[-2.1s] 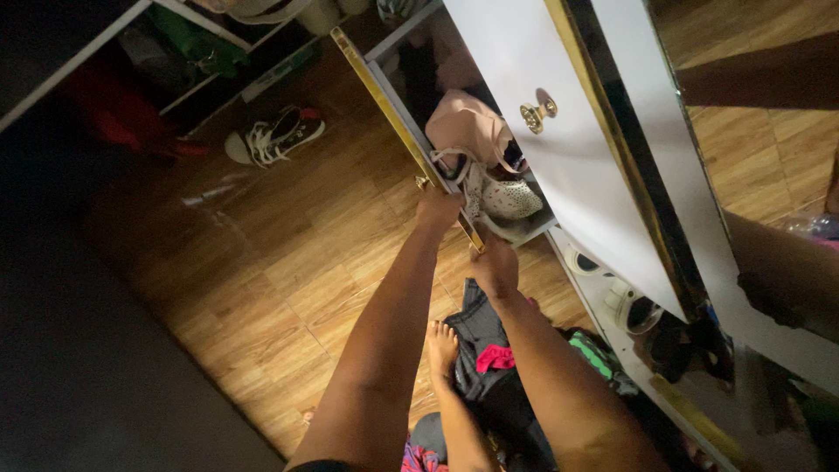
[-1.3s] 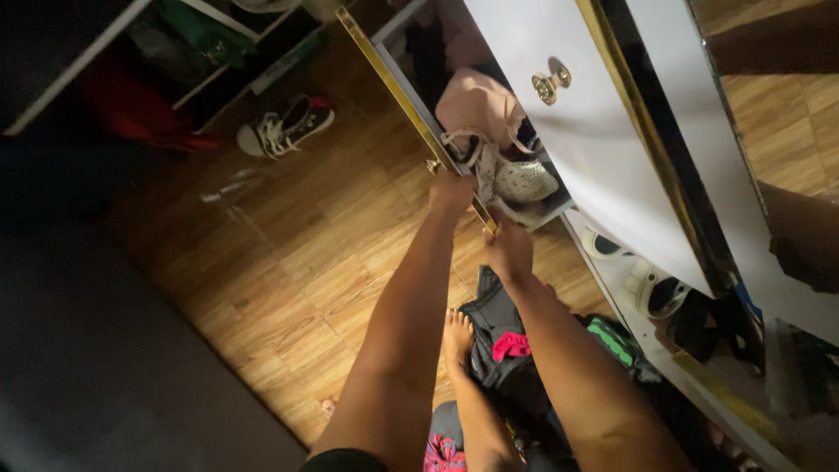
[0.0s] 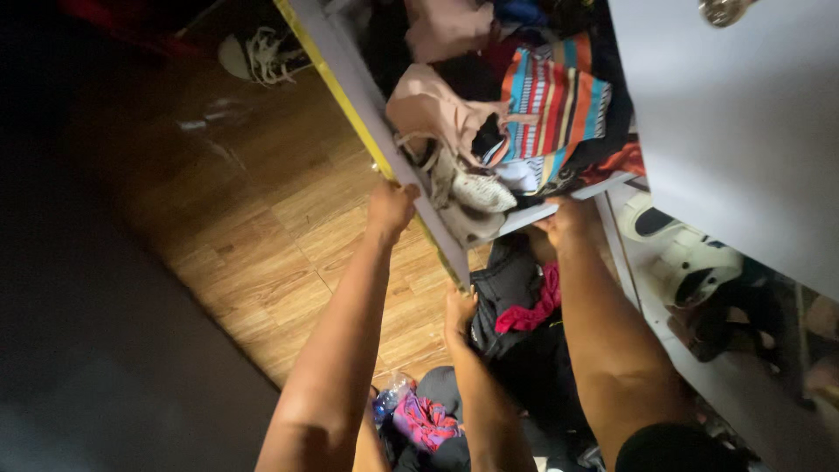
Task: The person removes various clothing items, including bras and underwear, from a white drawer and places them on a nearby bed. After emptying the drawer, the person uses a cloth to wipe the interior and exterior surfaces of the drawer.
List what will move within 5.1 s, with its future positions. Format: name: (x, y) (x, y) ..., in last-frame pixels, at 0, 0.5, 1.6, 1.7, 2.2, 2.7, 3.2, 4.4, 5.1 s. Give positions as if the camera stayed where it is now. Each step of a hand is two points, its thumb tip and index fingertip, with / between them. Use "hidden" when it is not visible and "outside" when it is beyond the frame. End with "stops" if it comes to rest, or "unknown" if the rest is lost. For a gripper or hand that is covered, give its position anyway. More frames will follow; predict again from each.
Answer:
white drawer with gold trim: (485, 102) (444, 141) (506, 50) (515, 39) outside outside outside outside outside
beige padded bra: hidden (716, 94) (716, 94) (716, 94) (716, 94) (716, 94) (716, 94) outside outside
colorful striped bikini piece: (551, 105) (551, 105) (551, 105) (551, 105) (551, 105) (551, 105) (551, 105) (551, 105) (247, 18)
left hand: (413, 191)/(411, 195) (368, 254)/(367, 261) (424, 123)/(414, 120) (418, 123)/(405, 116) (431, 33)/(418, 38) (195, 125)/(190, 137) (188, 116)/(182, 132) (206, 73)/(106, 63) outside
right hand: (548, 192)/(543, 191) (503, 240)/(504, 239) (547, 139)/(544, 145) (551, 131)/(546, 138) (579, 50)/(572, 54) (367, 24)/(381, 35) outside outside outside

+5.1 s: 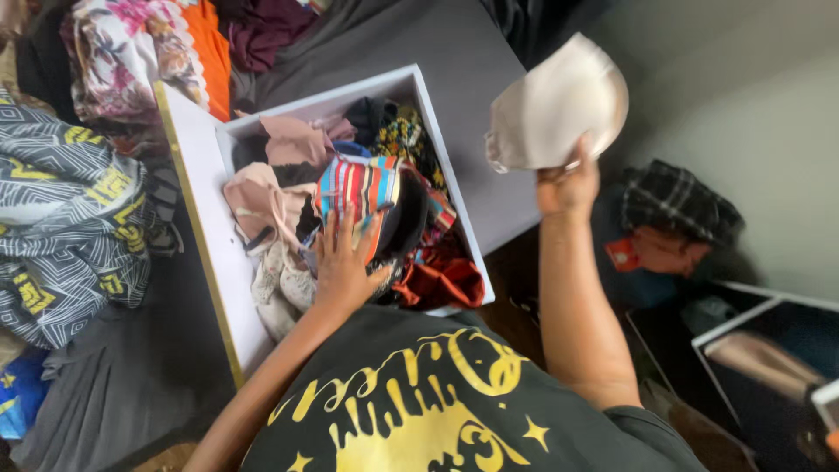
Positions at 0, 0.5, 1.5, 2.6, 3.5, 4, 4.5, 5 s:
beige padded bra: (561, 108) (494, 142) (531, 122) stops
plain black bra: (406, 212) (406, 212) (483, 215) (611, 85) (475, 124) (482, 121) stops
colorful striped bikini piece: (357, 190) (359, 172) (331, 173) (321, 144) (325, 120) (309, 137) (353, 77) (405, 10)
peach scalloped bra: (265, 206) (265, 206) (265, 206) (265, 206) (265, 206) (265, 206) (285, 194) (304, 196)
left hand: (389, 271)/(376, 216) (364, 259)/(370, 201) (308, 182)/(312, 145) (392, 178)/(402, 152) (316, 182)/(319, 163) (306, 189)/(292, 172) (258, 163)/(249, 138) (281, 158)/(277, 142)
right hand: (587, 140)/(574, 123) (500, 178)/(526, 131) (504, 212)/(510, 193) (653, 112)/(616, 81) (495, 126)/(524, 116) (445, 181)/(467, 154) (430, 60)/(411, 56) (426, 65)/(427, 36)

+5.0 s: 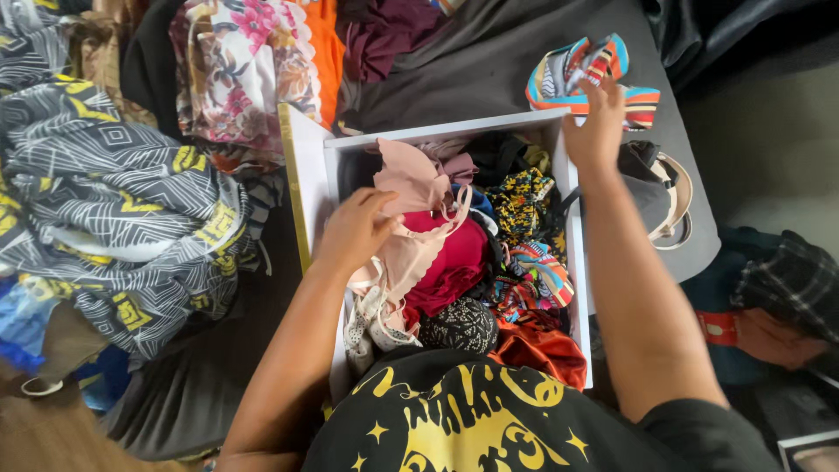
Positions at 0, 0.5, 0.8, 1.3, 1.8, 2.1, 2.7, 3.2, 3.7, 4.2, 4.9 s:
colorful striped bikini piece: (590, 81) (621, 130) stops
crimson padded bra: (443, 260) (434, 245) (443, 255) (498, 212) (628, 41) (587, 87) (588, 76) stops
peach scalloped bra: (409, 256) (406, 288) (401, 295) (406, 260) (416, 254) (415, 254) (416, 255) (435, 323) (509, 332) (472, 347) (667, 262)
left hand: (396, 220)/(392, 197) (406, 271)/(402, 219) (406, 275)/(410, 231) (396, 209)/(393, 183) (390, 241)/(394, 212) (390, 241)/(395, 213) (399, 232)/(402, 208) (413, 320)/(428, 296) (444, 345)/(445, 317) (454, 326)/(464, 276) (402, 260)/(393, 233)
right hand: (569, 116)/(582, 83) (457, 228)/(456, 214) (435, 246)/(452, 221) (556, 216)/(564, 201) (691, 61)/(688, 58) (633, 92)/(628, 86) (599, 225)/(603, 208) (480, 340)/(504, 293) (557, 327)/(555, 302) (499, 394)/(475, 375) (685, 286)/(689, 277)

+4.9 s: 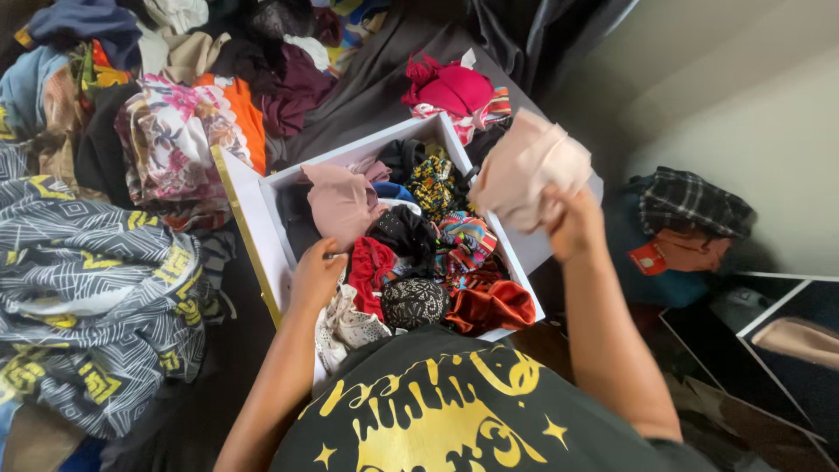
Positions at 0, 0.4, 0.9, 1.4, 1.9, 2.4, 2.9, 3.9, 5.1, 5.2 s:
beige padded bra: (548, 152) (548, 152) (548, 152) (548, 152) (548, 152) (548, 152) (547, 147) (544, 138) (373, 30) (375, 25)
plain black bra: (485, 142) (485, 142) (485, 142) (485, 142) (485, 142) (485, 142) (497, 137) (515, 129) (347, 52) (350, 47)
peach scalloped bra: (528, 170) (510, 180) (508, 179) (508, 179) (508, 179) (508, 179) (508, 179) (508, 168) (371, 70) (374, 69)
black and white patterned bra: (414, 303) (414, 303) (414, 303) (398, 307) (393, 289) (402, 248) (494, 116) (474, 117) (322, 48) (323, 50)
left hand: (345, 256)/(333, 239) (365, 286)/(361, 266) (359, 276)/(357, 261) (394, 306)/(393, 270) (380, 295)/(384, 262) (370, 238)/(341, 194) (324, 219)/(313, 196) (345, 168)/(335, 138) (352, 96)/(314, 49) (351, 100)/(313, 51)
right hand: (553, 188)/(555, 182) (504, 185)/(501, 160) (472, 264)/(470, 257) (415, 319)/(416, 279) (437, 279)/(432, 260) (432, 240)/(434, 226) (520, 114)/(537, 105) (514, 193)/(549, 173) (378, 103)/(388, 57) (381, 102)/(392, 56)

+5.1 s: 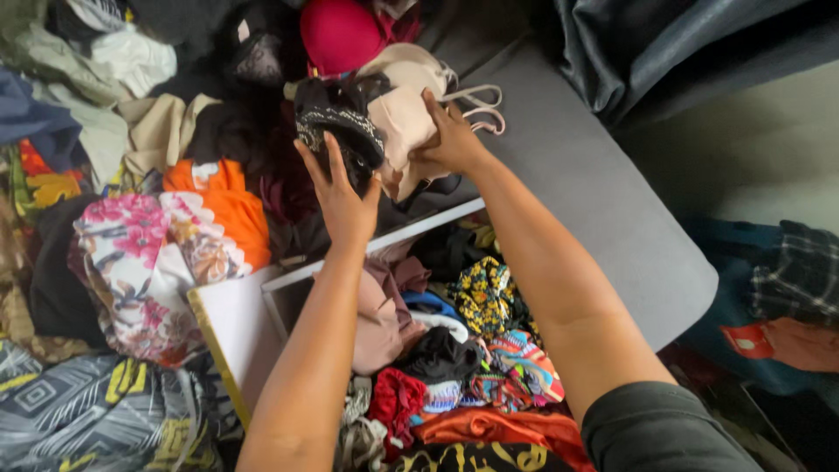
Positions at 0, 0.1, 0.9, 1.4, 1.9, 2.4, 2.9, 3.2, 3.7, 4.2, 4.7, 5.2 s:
beige padded bra: (409, 68) (412, 66) (421, 85) stops
peach scalloped bra: (406, 134) (411, 138) (434, 161) stops
black and white patterned bra: (337, 125) (339, 128) (351, 198) stops
striped garment with neon tassels: (519, 371) (519, 371) (519, 371) (502, 341) (501, 441) (525, 376) (487, 396) (339, 166) (304, 145) stops
blue padded bra: (430, 304) (430, 304) (430, 304) (430, 304) (430, 304) (430, 304) (430, 304) (430, 304) (430, 304) (432, 306) (434, 309) (642, 418)
left hand: (381, 176)/(326, 129) (379, 183)/(324, 131) (431, 440)/(420, 393) (419, 435)/(424, 410) (426, 458)/(460, 410) (484, 442)/(502, 397) (482, 449)/(517, 408) (236, 276)/(188, 194) (387, 401)/(384, 375) (409, 426)/(412, 401) (405, 437)/(411, 412) (472, 448)/(479, 412)
right hand: (414, 159)/(428, 91) (419, 162)/(434, 93) (592, 377)/(591, 348) (508, 372)/(529, 348) outside outside/(570, 420) outside/(540, 414) (547, 389)/(551, 348) (481, 335)/(475, 319) (454, 324)/(461, 322) (456, 335)/(464, 324) (709, 450)/(711, 445)

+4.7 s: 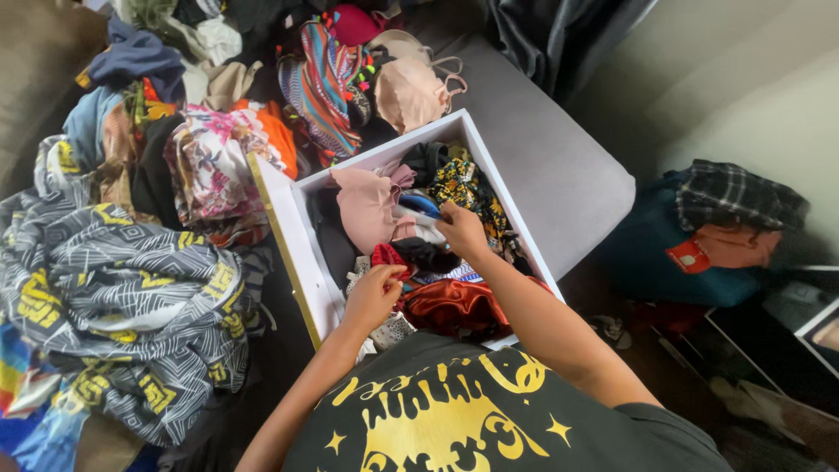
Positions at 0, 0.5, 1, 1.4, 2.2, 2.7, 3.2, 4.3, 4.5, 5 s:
blue padded bra: (419, 203) (568, 224) (668, 159) (578, 134) (543, 183) stops
white underwear: (422, 229) (422, 229) (422, 229) (422, 229) (422, 229) (431, 236) (469, 276) (556, 158) (556, 156) (555, 166)
left hand: (399, 285)/(403, 270) (453, 290)/(457, 265) (427, 286)/(428, 265) (424, 289)/(426, 272) (427, 281)/(428, 267) (422, 254)/(441, 271) (449, 292)/(453, 270) (412, 257)/(411, 244) (404, 256)/(401, 240) (392, 261)/(394, 249)
right hand: (437, 224)/(444, 220) (620, 244)/(622, 242) (720, 213)/(727, 178) (612, 174)/(612, 162) (521, 251)/(530, 235) (450, 301)/(453, 267) (474, 286)/(480, 252) (519, 202)/(541, 175) (535, 198)/(555, 173) (514, 264)/(517, 247)

